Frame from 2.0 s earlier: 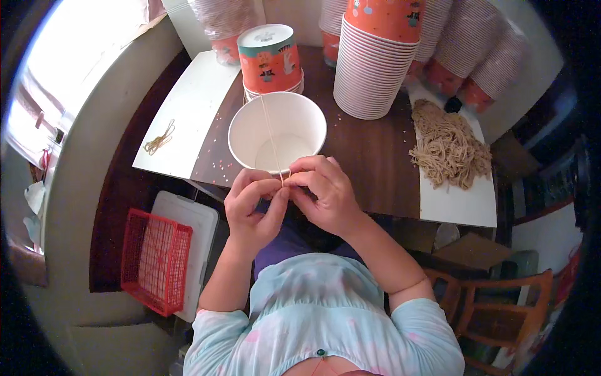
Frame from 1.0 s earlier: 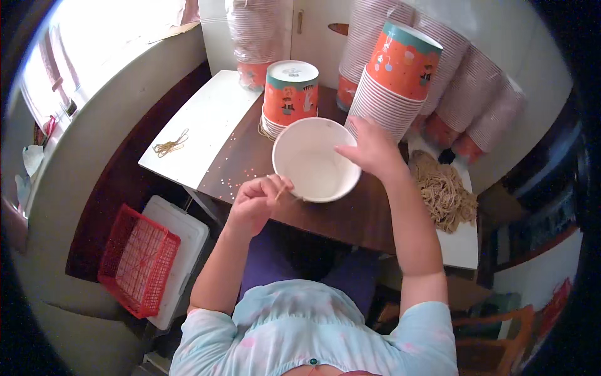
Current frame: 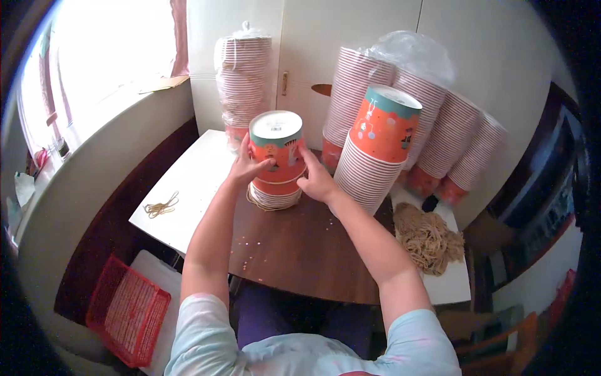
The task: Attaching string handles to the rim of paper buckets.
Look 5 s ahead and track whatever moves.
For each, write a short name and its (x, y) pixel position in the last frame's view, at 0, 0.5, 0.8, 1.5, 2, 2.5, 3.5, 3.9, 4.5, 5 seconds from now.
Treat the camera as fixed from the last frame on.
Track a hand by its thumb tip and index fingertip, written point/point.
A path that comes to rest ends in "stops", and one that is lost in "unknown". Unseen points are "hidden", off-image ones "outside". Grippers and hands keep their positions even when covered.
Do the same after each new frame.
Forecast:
orange paper bucket: (386, 124) (380, 122) (387, 95) (326, 244) (322, 250) (328, 252) stops
piece of tan string: hidden hidden hidden hidden hidden (400, 205) (357, 228) (361, 252) (344, 265) (346, 263)
left hand: (274, 163)/(251, 133) (282, 188)/(264, 161) (318, 246)/(313, 223) (322, 280)/(324, 273) (320, 289)/(326, 279) (320, 264)/(324, 251) (319, 215)/(321, 216) (355, 259)/(350, 255) (337, 265)/(338, 270) (336, 261)/(334, 256)
right hand: (300, 176)/(302, 143) (389, 119)/(401, 102) (390, 77)/(403, 63) (372, 265)/(366, 262) (398, 238)/(393, 237) (410, 201)/(412, 201) (407, 249)/(409, 237) (358, 262)/(351, 231) (349, 268)/(352, 265) (353, 267)/(356, 264)

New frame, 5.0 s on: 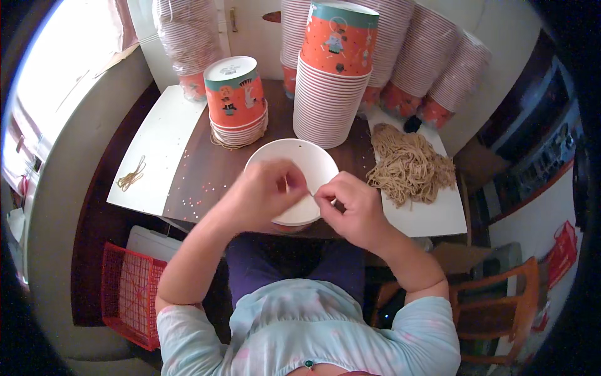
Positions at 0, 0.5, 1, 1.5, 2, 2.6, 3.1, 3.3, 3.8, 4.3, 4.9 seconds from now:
orange paper bucket: (292, 183) (306, 186) (314, 195) (313, 196) (310, 173) (289, 161) (288, 170) (287, 169) (288, 167) (269, 167) (265, 170)
piece of tan string: (312, 195) (341, 151) (279, 181) (275, 181) (275, 186) (281, 210) (283, 216) (283, 216) (282, 212) (280, 214) (275, 215)
left hand: (300, 194)/(297, 188) (268, 166)/(267, 158) (261, 183)/(267, 181) (263, 185)/(268, 181) (271, 191)/(270, 198) (273, 222)/(277, 223) (282, 234)/(280, 231) (279, 228)/(277, 217) (280, 217)/(277, 210) (273, 217)/(278, 220) (269, 221)/(270, 221)
right hand: (321, 199)/(322, 195) (344, 153)/(343, 153) (286, 180)/(288, 182) (282, 180)/(282, 183) (281, 183)/(282, 180) (279, 242)/(278, 230) (285, 227)/(286, 222) (286, 227)/(287, 223) (291, 219)/(297, 216) (282, 216)/(276, 212) (281, 212)/(275, 215)

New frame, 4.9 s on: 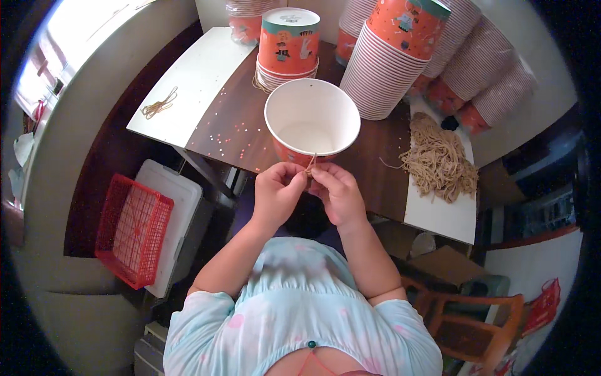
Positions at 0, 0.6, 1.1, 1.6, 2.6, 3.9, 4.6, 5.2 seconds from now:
orange paper bucket: (312, 121) (310, 120) (311, 119) (311, 122) (307, 120) (340, 136) (346, 130) (346, 130)
piece of tan string: (311, 167) (311, 166) (311, 164) (309, 166) (311, 164) (321, 185) (326, 198) (324, 188)
left hand: (303, 172)/(303, 173) (304, 171)/(306, 172) (309, 181)/(305, 170) (300, 180)/(299, 174) (298, 170)/(293, 171) (261, 209)/(266, 204) (298, 178)/(312, 208) (316, 215)/(312, 174)
right hand: (318, 166)/(310, 168) (320, 166)/(314, 165) (317, 169)/(312, 168) (316, 170)/(310, 168) (323, 161)/(330, 160) (378, 164)/(381, 158) (348, 189)/(348, 187) (303, 233)/(326, 166)

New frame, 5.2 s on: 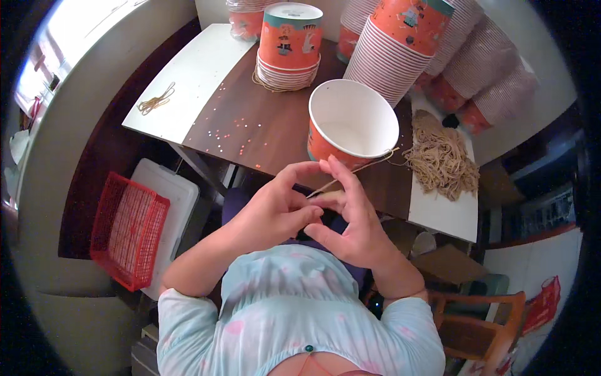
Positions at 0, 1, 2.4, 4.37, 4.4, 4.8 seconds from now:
orange paper bucket: (352, 124) (352, 124) (363, 142) stops
piece of tan string: (331, 183) (322, 199) (328, 130) (320, 130) stops
left hand: (322, 212)/(317, 169) (313, 195)/(317, 210) (305, 128)/(308, 125) (304, 134)/(305, 131) stops
right hand: (308, 231)/(332, 160) (326, 196)/(331, 191) (332, 134)/(332, 136) (324, 132)/(325, 134) stops

